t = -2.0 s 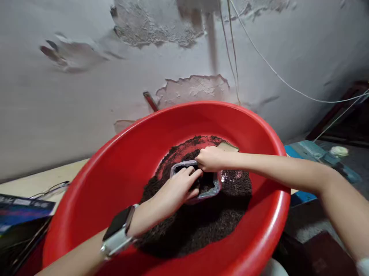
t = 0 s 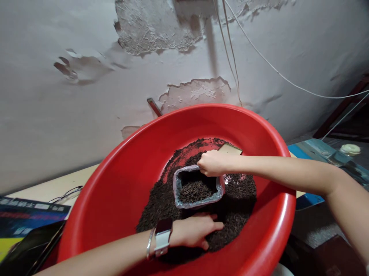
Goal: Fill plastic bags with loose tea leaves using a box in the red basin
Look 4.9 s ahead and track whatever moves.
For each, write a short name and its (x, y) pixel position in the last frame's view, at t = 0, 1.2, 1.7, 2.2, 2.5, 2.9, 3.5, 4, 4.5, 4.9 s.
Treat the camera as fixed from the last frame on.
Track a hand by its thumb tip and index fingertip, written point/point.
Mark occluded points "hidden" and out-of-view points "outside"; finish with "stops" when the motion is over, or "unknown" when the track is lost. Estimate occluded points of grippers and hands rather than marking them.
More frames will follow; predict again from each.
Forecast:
red rectangular tin box: (198, 188) (210, 184) (203, 170) (198, 186) (198, 182) (199, 180) (198, 175) (198, 177) (199, 181) (199, 182)
translucent plastic bag: (198, 187) (213, 185) (203, 169) (198, 183) (198, 180) (199, 177) (196, 171) (196, 173) (199, 179) (199, 180)
left hand: (207, 254)/(223, 230) (204, 192)/(210, 186) (212, 219)/(224, 204) unknown
right hand: (203, 169)/(203, 169) (203, 166)/(203, 167) (208, 156)/(208, 157) (201, 174)/(202, 175) (202, 168)/(202, 170) (205, 165)/(203, 166) (203, 166)/(203, 166) stops

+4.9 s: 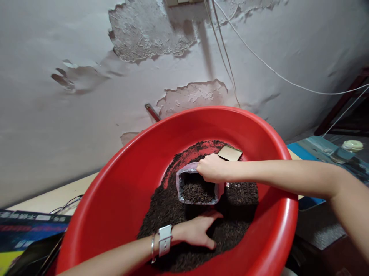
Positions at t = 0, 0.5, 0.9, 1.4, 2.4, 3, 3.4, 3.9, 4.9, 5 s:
red rectangular tin box: (199, 186) (199, 188) (199, 187) (211, 190) (199, 182) (199, 180) (200, 181) (201, 175) (201, 183) (201, 183)
translucent plastic bag: (199, 184) (199, 185) (199, 185) (212, 192) (199, 181) (199, 179) (200, 179) (198, 172) (201, 181) (201, 181)
left hand: (213, 253)/(223, 217) (212, 257)/(219, 227) (221, 230)/(221, 225) (201, 192)/(206, 183) (265, 189)/(266, 180) (230, 244)/(235, 211) (216, 257)/(227, 233) (204, 197)/(213, 188) (226, 243)/(226, 204) (226, 246)/(227, 205)
right hand: (203, 171)/(202, 172) (203, 172)/(203, 173) (203, 172)/(202, 172) (200, 174)/(202, 175) (202, 167)/(201, 166) (202, 166)/(201, 165) (203, 166)/(202, 165) (203, 166)/(204, 167) stops

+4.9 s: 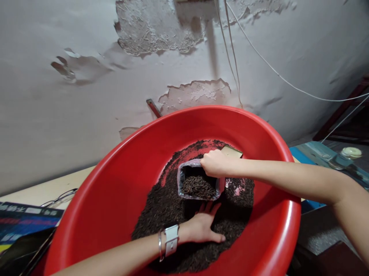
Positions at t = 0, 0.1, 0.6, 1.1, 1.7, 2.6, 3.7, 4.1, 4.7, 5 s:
red rectangular tin box: (200, 182) (200, 183) (200, 183) (200, 182) (205, 179) (200, 185) (200, 183) (195, 173) (206, 177) (207, 177)
translucent plastic bag: (200, 180) (200, 181) (200, 180) (200, 179) (202, 174) (200, 181) (201, 179) (192, 168) (208, 175) (209, 175)
left hand: (223, 245)/(224, 206) (223, 248)/(225, 207) (222, 261)/(230, 212) (226, 257)/(238, 232) (197, 195)/(209, 181) (219, 255)/(223, 208) (223, 250)/(242, 229) (208, 201)/(225, 184) (195, 175)/(204, 165) (195, 174)/(200, 170)
right hand: (207, 167)/(205, 166) (206, 167)/(205, 167) (205, 167)/(205, 167) (206, 166)/(205, 166) (203, 166)/(205, 166) (206, 167)/(204, 167) (208, 164)/(207, 165) (207, 164)/(208, 165) (208, 159)/(210, 158) (208, 159)/(209, 159)

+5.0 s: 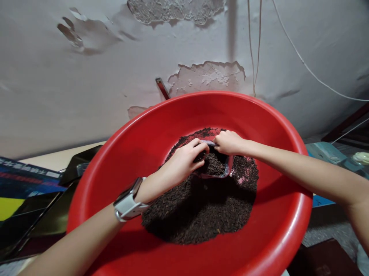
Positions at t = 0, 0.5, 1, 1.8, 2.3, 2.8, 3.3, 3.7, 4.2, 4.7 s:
red rectangular tin box: (215, 163) (209, 159) (216, 160) (217, 154) (216, 160) (216, 167) stops
translucent plastic bag: (215, 162) (210, 157) (217, 157) (218, 150) (217, 157) (211, 153) (209, 145) (209, 136) (211, 145) (206, 146)
left hand: (204, 159)/(209, 156) (220, 195)/(218, 185) (213, 156)/(210, 155) (192, 135)/(193, 139) (199, 141)/(204, 156) (194, 140)/(187, 141) (192, 145)/(185, 144) (182, 134)/(170, 148) (204, 154)/(199, 141) (178, 128)/(179, 134)
right hand: (216, 146)/(217, 146) (217, 146)/(217, 145) (218, 143)/(218, 143) (223, 136)/(223, 138) (218, 130)/(219, 140) (223, 123)/(222, 121) (222, 124)/(226, 120) (234, 119)/(233, 113) (214, 141)/(211, 128) (225, 141)/(225, 134)

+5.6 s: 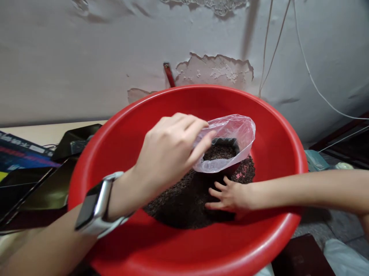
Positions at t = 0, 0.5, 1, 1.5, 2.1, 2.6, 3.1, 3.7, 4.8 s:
left hand: (212, 136)/(209, 133) (196, 121)/(192, 116) (194, 118)/(190, 114) (194, 118)/(190, 112) (191, 116)/(188, 111) (188, 117)/(185, 113) (174, 111)/(169, 109) (177, 114)/(175, 113) (191, 147)/(184, 143)
right hand: (233, 224)/(206, 210) (235, 219)/(212, 189) (173, 173)/(182, 164) (163, 215)/(168, 181) (183, 211)/(176, 191) (187, 227)/(180, 200) (159, 149)/(156, 137) (215, 135)/(211, 127) (203, 137)/(206, 138)

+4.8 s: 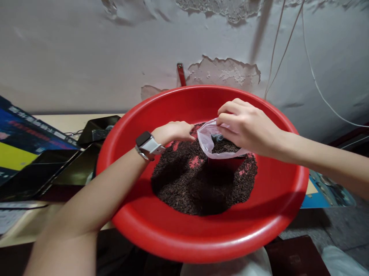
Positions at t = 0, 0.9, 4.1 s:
red rectangular tin box: (225, 157) (225, 157) (231, 151)
translucent plastic bag: (219, 142) (219, 142) (232, 141)
left hand: (200, 140)/(194, 137) (195, 139)/(194, 134) (225, 154)/(233, 131)
right hand: (218, 127)/(218, 130) (198, 198)/(204, 181) (247, 124)/(237, 125)

